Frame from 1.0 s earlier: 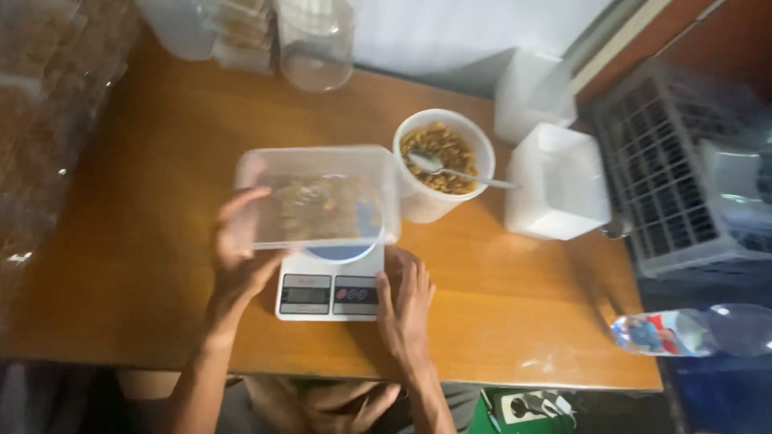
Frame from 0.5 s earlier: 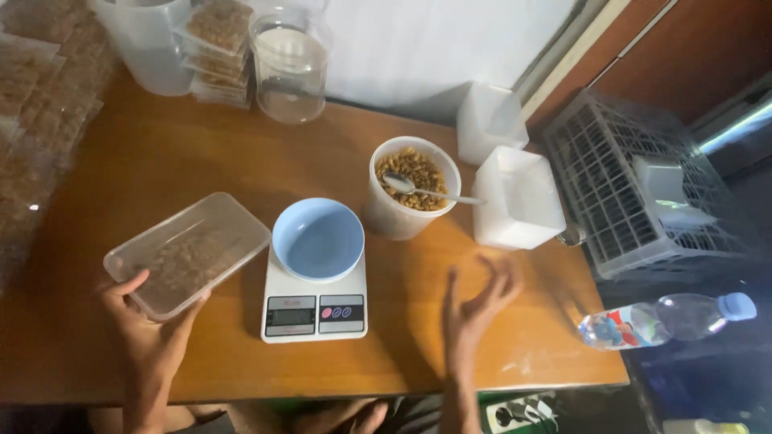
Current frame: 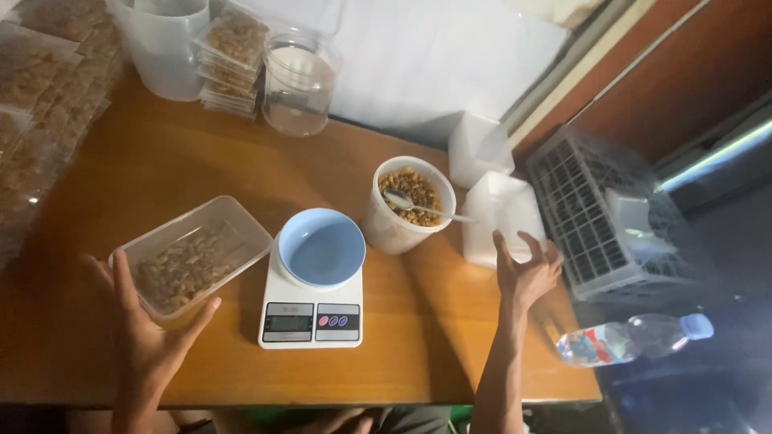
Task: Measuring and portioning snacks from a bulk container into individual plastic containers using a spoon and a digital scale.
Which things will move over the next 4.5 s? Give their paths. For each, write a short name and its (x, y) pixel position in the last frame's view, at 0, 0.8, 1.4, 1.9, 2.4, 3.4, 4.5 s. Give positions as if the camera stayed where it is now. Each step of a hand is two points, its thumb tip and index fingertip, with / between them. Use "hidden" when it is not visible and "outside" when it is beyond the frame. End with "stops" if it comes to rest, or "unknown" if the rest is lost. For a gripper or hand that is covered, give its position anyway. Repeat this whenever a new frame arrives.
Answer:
empty clear rectangular container: (508, 215) (410, 193) (330, 233) stops
clear rectangular plastic lid: hidden hidden hidden hidden hidden (472, 102) (328, 214)
left hand: (213, 305)/(115, 253) (163, 299)/(102, 259) (156, 296)/(103, 255) (168, 288)/(114, 248) (173, 273)/(114, 238) (161, 288)/(105, 256) (146, 290)/(99, 260)
right hand: (498, 235)/(521, 233) (482, 251)/(468, 230) (376, 293)/(380, 236) (500, 131)/(506, 132) (464, 142)/(509, 137) (502, 129)/(512, 141) (389, 292)/(418, 255)

